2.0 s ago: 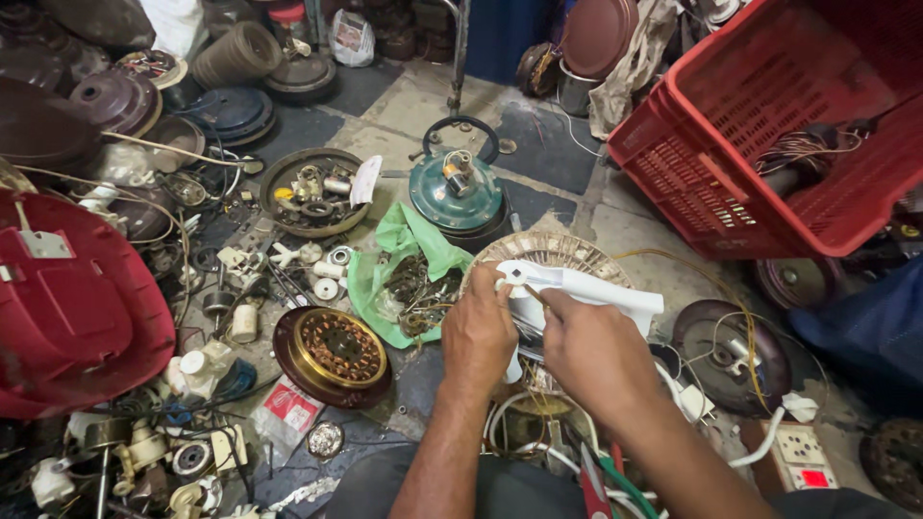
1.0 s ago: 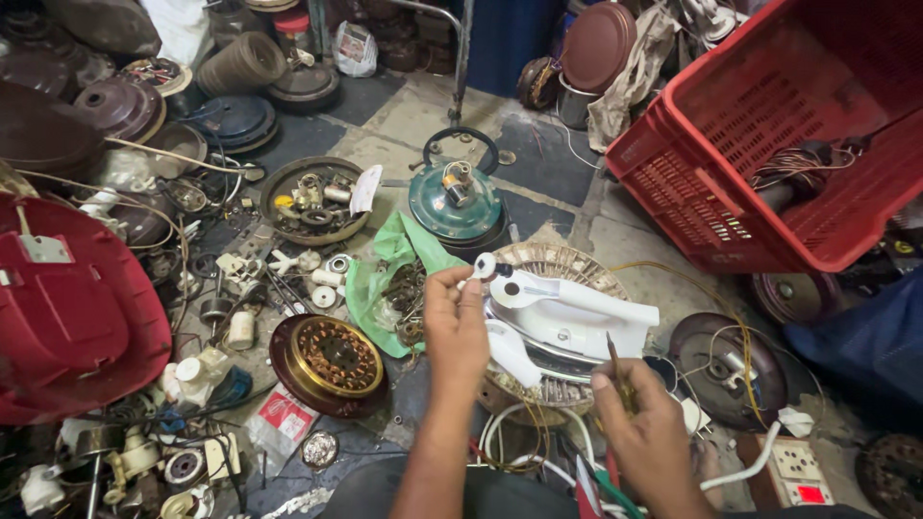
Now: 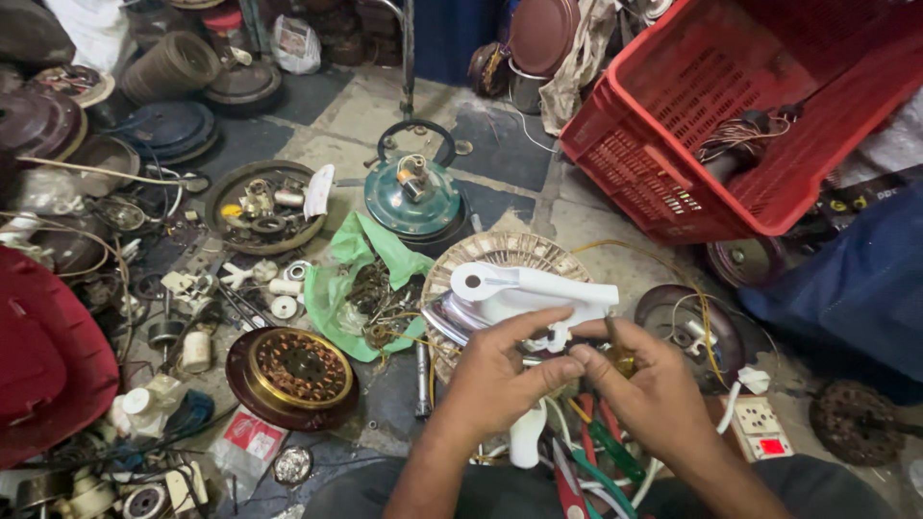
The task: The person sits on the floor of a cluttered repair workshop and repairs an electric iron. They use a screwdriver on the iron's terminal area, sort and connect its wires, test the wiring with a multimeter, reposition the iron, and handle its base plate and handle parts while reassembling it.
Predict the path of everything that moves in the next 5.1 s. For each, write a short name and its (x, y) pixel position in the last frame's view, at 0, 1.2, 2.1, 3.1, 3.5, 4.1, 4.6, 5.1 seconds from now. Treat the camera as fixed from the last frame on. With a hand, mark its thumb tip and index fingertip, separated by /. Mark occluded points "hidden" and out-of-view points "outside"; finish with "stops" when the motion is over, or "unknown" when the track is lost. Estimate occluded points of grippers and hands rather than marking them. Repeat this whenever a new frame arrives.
white electric iron: (522, 298) (540, 318) (528, 325) (525, 340) stops
small yellow screwdriver: (619, 350) (701, 418) (520, 379) (606, 345) hidden hidden hidden hidden
white plastic handle cover: (526, 432) (464, 390) hidden (407, 438) (367, 397) (323, 413) (321, 424) (332, 427)
small cream plastic knob: (557, 336) (442, 308) (443, 379) (395, 347) (327, 329) (263, 366) (253, 380) (260, 381)
short black shaft: (584, 340) (640, 400) hidden hidden hidden hidden hidden hidden
white power plug with cord: (753, 379) (753, 379) (753, 379) (753, 379) (753, 379) (763, 408) (755, 424) (764, 420)
left hand: (567, 364)/(561, 323) (498, 331)/(468, 289) (467, 402)/(441, 366) (410, 350)/(399, 345) (353, 324)/(340, 326) (288, 351)/(291, 352) (278, 359)/(284, 363) (291, 359)/(291, 362)
right hand: (580, 352)/(574, 332) (661, 411)/(660, 396) (548, 384)/(513, 358) (571, 365)/(575, 350) (724, 500)/(712, 484) (757, 420)/(756, 391) (761, 443)/(753, 415) (767, 439)/(754, 408)

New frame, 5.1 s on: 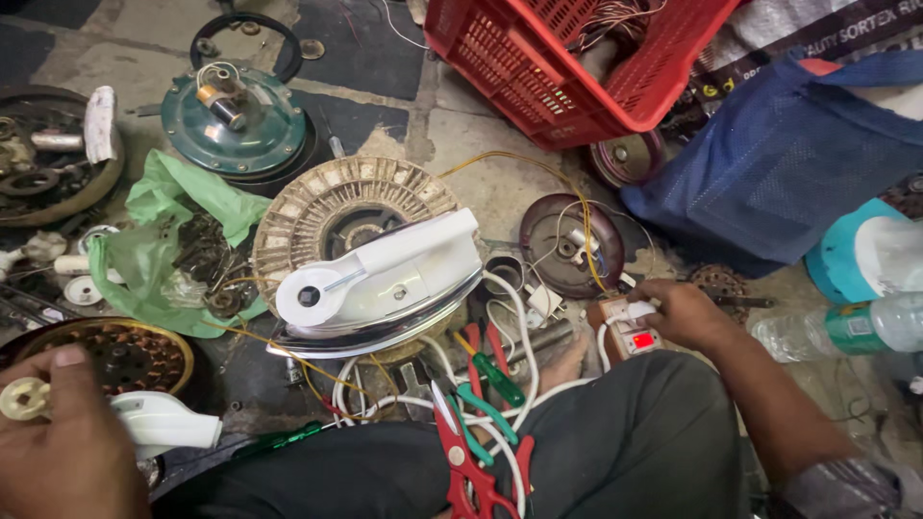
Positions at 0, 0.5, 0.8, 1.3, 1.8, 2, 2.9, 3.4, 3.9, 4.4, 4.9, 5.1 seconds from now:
white plastic handle cover: (162, 424) (166, 415) (65, 351) (60, 339) (77, 335) (82, 335) (89, 333) stops
small cream plastic knob: (25, 398) (31, 393) outside outside outside outside outside outside outside outside stops
left hand: (72, 359)/(76, 361) (75, 357)/(74, 359) outside outside outside outside outside outside outside outside stops
right hand: (642, 325)/(633, 298) (643, 322)/(637, 304) (600, 229)/(603, 211) (331, 291)/(340, 269) (352, 286)/(354, 276) (350, 288)/(349, 276) (348, 280)/(340, 264) (323, 277)/(345, 258) (332, 278)/(344, 255) (343, 275)/(346, 256) (350, 278)/(335, 273) (333, 286)/(332, 262)

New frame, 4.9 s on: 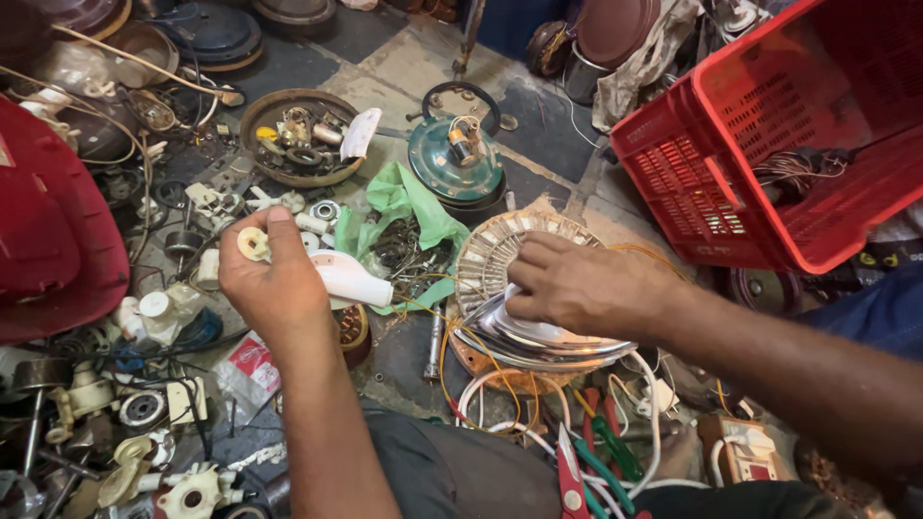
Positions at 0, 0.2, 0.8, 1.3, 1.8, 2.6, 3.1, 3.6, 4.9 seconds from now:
white plastic handle cover: (346, 278) (345, 279) (347, 280) (347, 279) (377, 295) (399, 317) (391, 314) (417, 315) hidden
small cream plastic knob: (252, 242) (252, 243) (253, 243) (252, 244) (307, 234) (378, 236) (373, 239) (394, 230) hidden
white power plug with cord: (756, 441) (756, 441) (756, 441) (756, 441) (756, 441) (756, 441) (756, 442) (734, 438) (736, 391)
left hand: (277, 213)/(277, 214) (277, 213)/(279, 214) (278, 213)/(281, 216) (278, 212)/(280, 215) (329, 227)/(315, 217) (390, 241)/(373, 223) (382, 246)/(368, 227) (406, 238)/(393, 216) (510, 324)/(516, 312)
right hand: (541, 312)/(529, 303) (529, 313)/(532, 293) (539, 313)/(528, 305) (543, 311)/(536, 302) (540, 311)/(534, 300) (794, 433)/(798, 428) (727, 460)/(734, 412) (721, 456)/(727, 425) (564, 311)/(562, 270)

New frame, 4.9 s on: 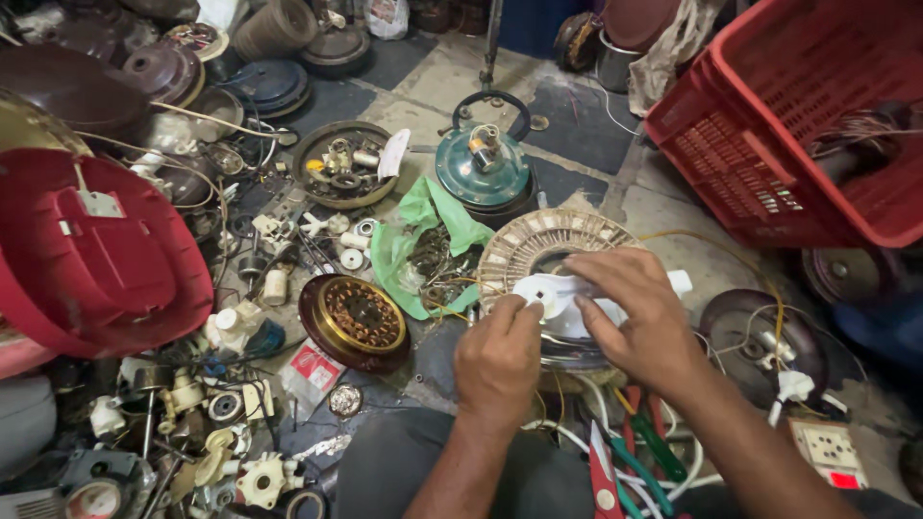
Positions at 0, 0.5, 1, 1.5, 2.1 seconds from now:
left hand: (532, 321)/(537, 310) (536, 324)/(540, 305) (538, 321)/(527, 305) (536, 321)/(529, 304) (510, 306)/(517, 297)
right hand: (584, 305)/(576, 264) (557, 303)/(542, 283) (556, 305)/(543, 284) stops

